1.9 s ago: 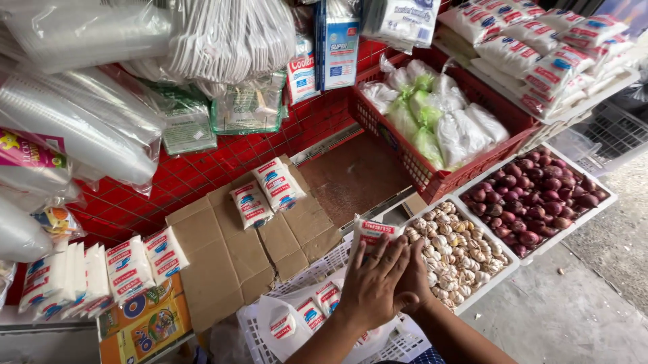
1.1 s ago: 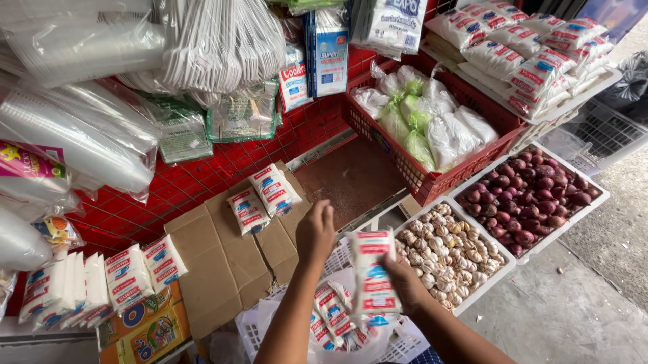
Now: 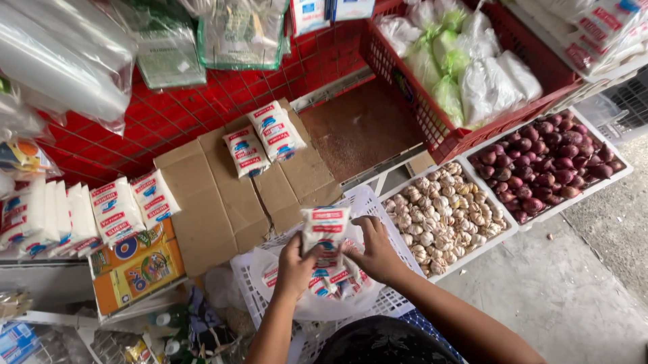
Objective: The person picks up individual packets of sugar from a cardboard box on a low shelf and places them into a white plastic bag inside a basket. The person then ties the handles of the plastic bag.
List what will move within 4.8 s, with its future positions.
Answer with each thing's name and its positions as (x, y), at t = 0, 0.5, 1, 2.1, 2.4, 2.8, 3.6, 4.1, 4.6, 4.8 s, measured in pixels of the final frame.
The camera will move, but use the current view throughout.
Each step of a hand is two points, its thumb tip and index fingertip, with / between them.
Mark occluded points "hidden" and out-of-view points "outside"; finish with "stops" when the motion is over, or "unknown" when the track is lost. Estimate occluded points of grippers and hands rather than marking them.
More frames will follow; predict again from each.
white sugar packet with red and blue print: (325, 239) (341, 267) (351, 269) (349, 258) (348, 267) (355, 259) (354, 260) (351, 254) stops
white plastic bag: (319, 278) (311, 270) (310, 267) (312, 268) (310, 266) (313, 263) (315, 268) (323, 271) stops
left hand: (324, 248)/(322, 236) (334, 275)/(330, 263) (348, 297)/(351, 281) (359, 270)/(344, 264) (356, 259)/(338, 256) (363, 280)/(359, 274) (363, 274)/(354, 261) (309, 214)/(307, 215) (283, 138)/(253, 151) (280, 139)/(267, 152)
right hand: (340, 249)/(351, 222) (363, 244)/(363, 246) (350, 251)/(347, 243) (352, 242)/(351, 236) (344, 267)/(341, 244) (355, 254)/(349, 243) (353, 247)/(349, 242) (353, 241)/(358, 231) (349, 225)/(348, 220) (347, 220)/(346, 218)

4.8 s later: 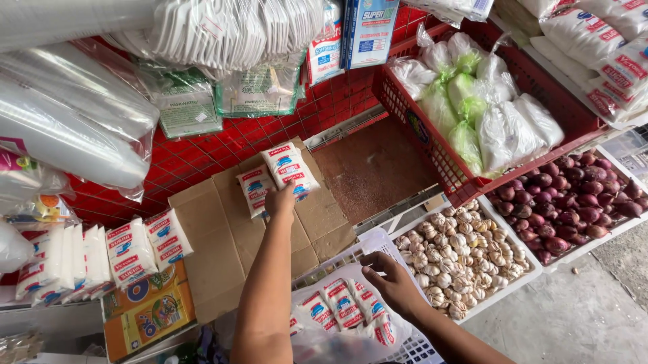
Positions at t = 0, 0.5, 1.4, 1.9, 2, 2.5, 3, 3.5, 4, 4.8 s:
white sugar packet with red and blue print: (290, 170) (341, 224) (395, 309) (372, 315) (373, 318) (336, 327) (325, 358) (319, 357) (329, 331) (338, 322)
white plastic bag: (344, 318) (344, 318) (344, 318) (324, 335) (321, 330) (330, 329) (327, 330) (326, 329) (331, 327) (346, 320)
left hand: (293, 178)/(280, 190) (330, 238)/(326, 241) (395, 283)/(382, 224) (322, 308)/(319, 298) (333, 334)/(330, 323) outside outside outside/(277, 359) (346, 354)/(347, 349) (362, 333)/(347, 335)
right hand: (363, 269)/(362, 266) (350, 255)/(363, 221) (381, 240)/(342, 245) (361, 267)/(341, 300) (353, 280)/(343, 304) (321, 305)/(326, 291) (308, 352)/(309, 345) (303, 354)/(300, 343) (324, 307)/(320, 298) (328, 305)/(324, 300)

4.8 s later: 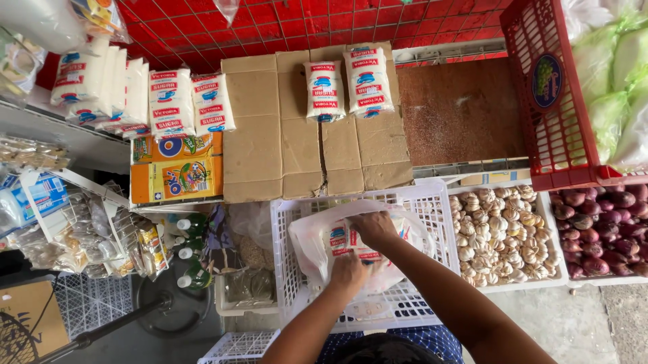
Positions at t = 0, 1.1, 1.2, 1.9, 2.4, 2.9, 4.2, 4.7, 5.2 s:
white sugar packet with red and blue print: (358, 246) (353, 149) stops
left hand: (371, 263)/(356, 258) (303, 268)/(300, 270) (297, 278)/(291, 280) (352, 271)/(349, 270) (361, 244)/(364, 243) (359, 239)/(350, 235) (335, 243)/(323, 237) (343, 231)/(342, 237) (342, 225)/(343, 232)
right hand: (353, 227)/(351, 222) (392, 222)/(429, 190) (402, 250)/(437, 222) (372, 240)/(352, 230) (360, 263)/(355, 232) (370, 256)/(369, 251) (383, 261)/(386, 253) (361, 237)/(355, 227) (357, 238)/(356, 231)

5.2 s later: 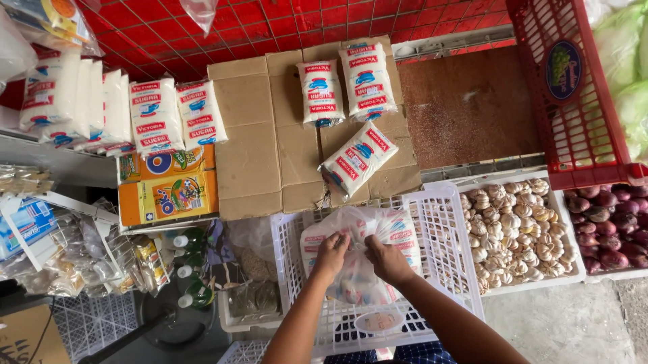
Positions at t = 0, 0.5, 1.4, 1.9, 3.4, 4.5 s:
left hand: (349, 236)/(350, 244) (346, 256)/(346, 244) (348, 256)/(354, 248) (359, 259)/(365, 256) (362, 250)/(361, 251) (345, 246)/(347, 240)
right hand: (366, 252)/(365, 244) (371, 246)/(376, 243) (366, 262)/(367, 233) (365, 250)/(360, 230) (365, 256)/(363, 251) (363, 259)/(365, 256)

